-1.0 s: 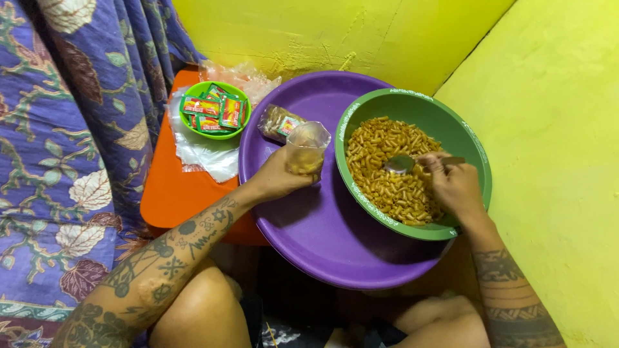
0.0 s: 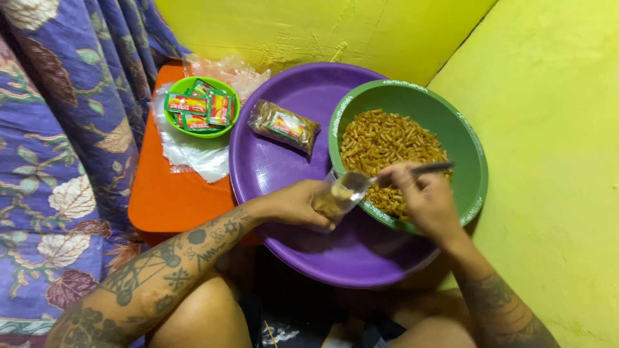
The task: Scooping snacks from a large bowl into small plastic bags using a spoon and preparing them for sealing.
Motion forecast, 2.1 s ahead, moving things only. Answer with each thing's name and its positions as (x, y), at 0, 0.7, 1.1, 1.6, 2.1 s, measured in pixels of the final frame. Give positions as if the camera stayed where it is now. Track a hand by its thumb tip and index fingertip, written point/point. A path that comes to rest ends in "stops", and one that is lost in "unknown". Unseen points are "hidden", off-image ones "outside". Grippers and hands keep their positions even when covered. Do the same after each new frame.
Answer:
small clear plastic bag partly filled with snacks: (339, 196) (328, 197) stops
metal spoon: (399, 175) (363, 215) (368, 213) (360, 215) (370, 214)
left hand: (331, 234)/(339, 210) (327, 230)/(334, 196) stops
right hand: (393, 169)/(379, 173) (350, 215)/(338, 207) (351, 209)/(342, 202) (346, 216)/(338, 210) (354, 212)/(342, 207)

